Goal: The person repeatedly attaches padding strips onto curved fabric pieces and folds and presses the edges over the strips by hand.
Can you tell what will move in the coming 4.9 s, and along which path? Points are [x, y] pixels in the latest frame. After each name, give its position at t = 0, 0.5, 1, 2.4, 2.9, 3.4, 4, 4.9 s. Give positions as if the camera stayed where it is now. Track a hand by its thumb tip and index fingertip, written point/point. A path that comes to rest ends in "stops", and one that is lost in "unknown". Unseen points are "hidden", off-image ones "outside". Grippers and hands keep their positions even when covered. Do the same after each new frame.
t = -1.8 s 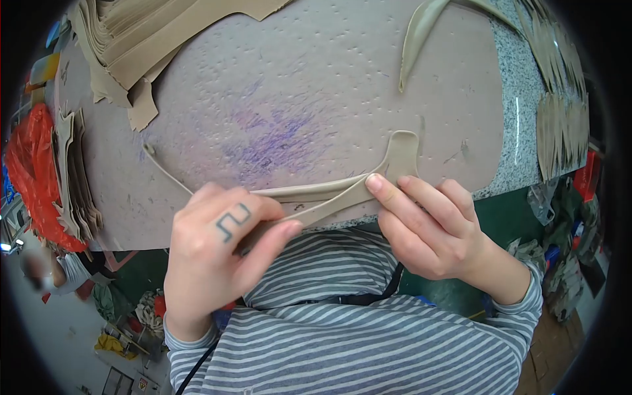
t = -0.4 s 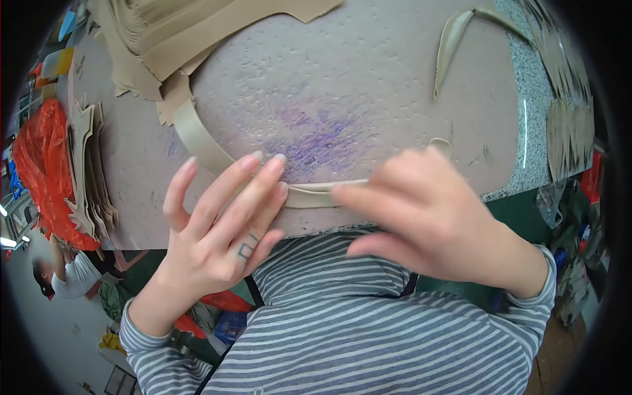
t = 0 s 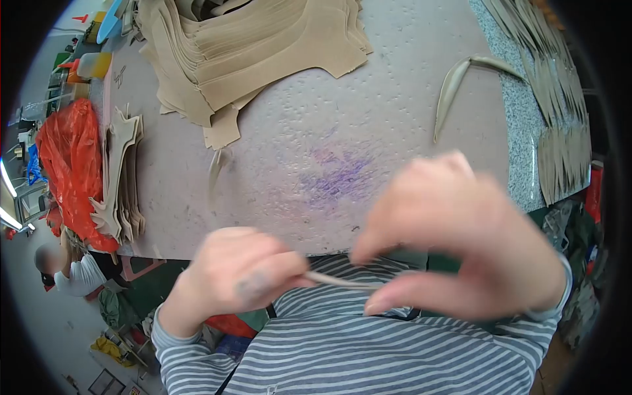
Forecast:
grey-beige curved fabric piece: [318, 278] [142, 177] [361, 245] [304, 223] [277, 221] [309, 234] [340, 235] hidden
tapered beige padding strip: [341, 282] [350, 261] [358, 237] [332, 208] [335, 207] [346, 217] [353, 221] hidden
tan curved fabric piece: [267, 73] [237, 94] [307, 212] [307, 212] [307, 212] [307, 212] [335, 215] hidden
tapered beige padding strip: [448, 92] [448, 92] [448, 92] [448, 92] [448, 92] [448, 92] [448, 92] [466, 129]
tapered beige padding strip: [498, 65] [498, 65] [498, 65] [498, 65] [498, 65] [498, 65] [498, 65] [474, 60]
left hand: [305, 281]/[292, 259] [135, 203]/[129, 198] [339, 250]/[328, 235] [278, 220]/[272, 211] [240, 184]/[233, 171] [214, 202]/[201, 185] [324, 241]/[324, 214] [453, 111]/[474, 110]
right hand: [379, 263]/[382, 235] [298, 105]/[294, 94] [435, 240]/[427, 230] [367, 268]/[331, 212] [308, 282]/[274, 217] [281, 290]/[279, 238] [366, 250]/[375, 234] [496, 70]/[500, 70]

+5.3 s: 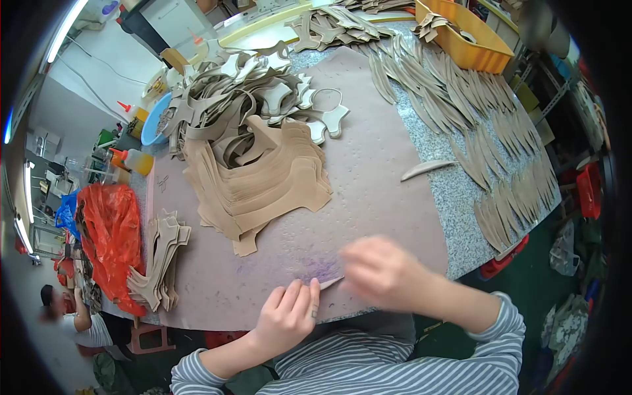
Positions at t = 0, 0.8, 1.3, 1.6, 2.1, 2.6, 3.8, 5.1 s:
tapered beige padding strip: [325, 284] [320, 304] [339, 296] [339, 296] [339, 296] [339, 296] [323, 301] [314, 327]
grey-beige curved fabric piece: hidden [197, 98] [231, 247] [300, 319] [338, 303] [340, 302] [314, 307] [306, 326]
left hand: [306, 303]/[312, 280] [193, 86]/[187, 87] [261, 289]/[276, 271] [285, 325]/[283, 318] [334, 308]/[327, 309] [335, 306]/[325, 310] [304, 313]/[293, 308] [305, 336]/[299, 321]
right hand: [350, 287]/[352, 271] [348, 312]/[338, 299] [299, 290]/[284, 256] [337, 317]/[332, 297] [365, 290]/[363, 274] [367, 286]/[365, 270] [344, 337]/[329, 302] [333, 335]/[326, 322]

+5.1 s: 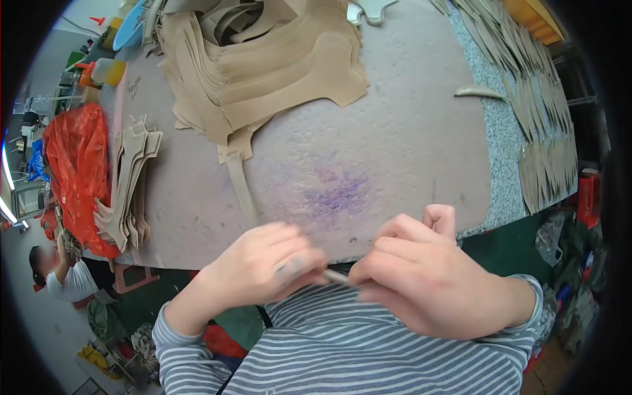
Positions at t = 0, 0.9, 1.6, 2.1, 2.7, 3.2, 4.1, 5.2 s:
tapered beige padding strip: [338, 276] [316, 275] [370, 229] [351, 233] [347, 230] [354, 230] [332, 233] hidden
grey-beige curved fabric piece: [328, 276] [331, 278] [372, 234] [329, 246] [298, 242] [317, 242] [306, 241] hidden
tan curved fabric piece: [272, 104] [272, 104] [272, 104] [272, 104] [272, 104] [272, 104] [317, 235] hidden
tapered beige padding strip: [480, 92] [480, 92] [480, 92] [480, 92] [480, 92] [480, 92] [480, 92] [338, 245]
left hand: [319, 285]/[314, 265] [332, 286]/[325, 264] [361, 239]/[352, 231] [301, 249]/[298, 239] [256, 220]/[255, 208] [234, 209]/[232, 188] [289, 246]/[283, 231] outside
right hand: [373, 295]/[368, 276] [430, 268]/[425, 242] [433, 228]/[444, 226] [404, 273]/[382, 230] [353, 301]/[317, 241] [294, 304]/[295, 250] [355, 282]/[366, 272] [349, 244]/[355, 236]

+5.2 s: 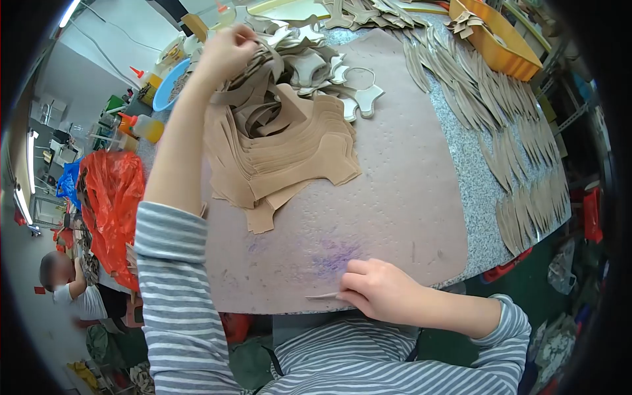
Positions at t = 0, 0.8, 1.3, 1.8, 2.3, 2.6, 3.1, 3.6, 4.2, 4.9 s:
tapered beige padding strip: [336, 295] [359, 286] [359, 286] [359, 286] [347, 289] [348, 289] [339, 290] [340, 287] hidden hidden
grey-beige curved fabric piece: [267, 51] [354, 303] [359, 293] [356, 297] [338, 297] [338, 298] [315, 298] [325, 295] [173, 238] [298, 290]
tan curved fabric piece: [284, 178] [284, 178] [284, 178] [284, 178] [284, 178] [284, 178] [284, 178] [284, 178] [267, 188] [340, 278]
left hand: [252, 41]/[253, 37] [356, 309]/[349, 302] [361, 295]/[350, 297] [363, 295]/[349, 298] [330, 300]/[324, 300] [326, 304]/[319, 301] [298, 295]/[297, 283] [308, 303]/[316, 285] [168, 275]/[167, 262] [289, 292]/[277, 285]
right hand: [343, 294]/[348, 288] [396, 296]/[409, 298] [403, 284]/[414, 286] [405, 284]/[410, 285] [378, 319]/[375, 291] [364, 326]/[357, 286] [365, 335]/[330, 293] [366, 302]/[357, 275] [277, 192]/[276, 182] [365, 312]/[367, 289]

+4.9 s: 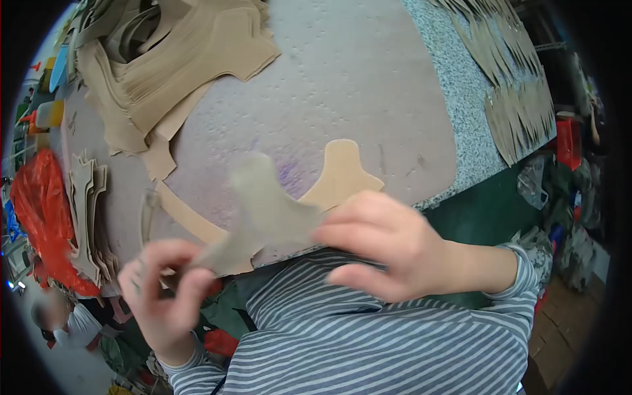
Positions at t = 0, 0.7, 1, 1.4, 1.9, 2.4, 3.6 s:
grey-beige curved fabric piece: [219, 255] [281, 231] [270, 241] [254, 242] [229, 245] [257, 247] [82, 208]
tan curved fabric piece: [281, 219] [281, 219] [281, 219] [281, 219] [281, 219] [281, 219] [89, 210]
left hand: [204, 264]/[189, 254] [295, 220]/[276, 218] [277, 244]/[253, 220] [226, 247]/[222, 239] [176, 228]/[165, 217] [172, 232]/[158, 219] [80, 236]/[70, 233]
right hand: [326, 272]/[322, 233] [376, 190]/[393, 186] [360, 224]/[354, 214] [335, 265]/[280, 227] [300, 298]/[240, 248] [251, 300]/[233, 257] unknown

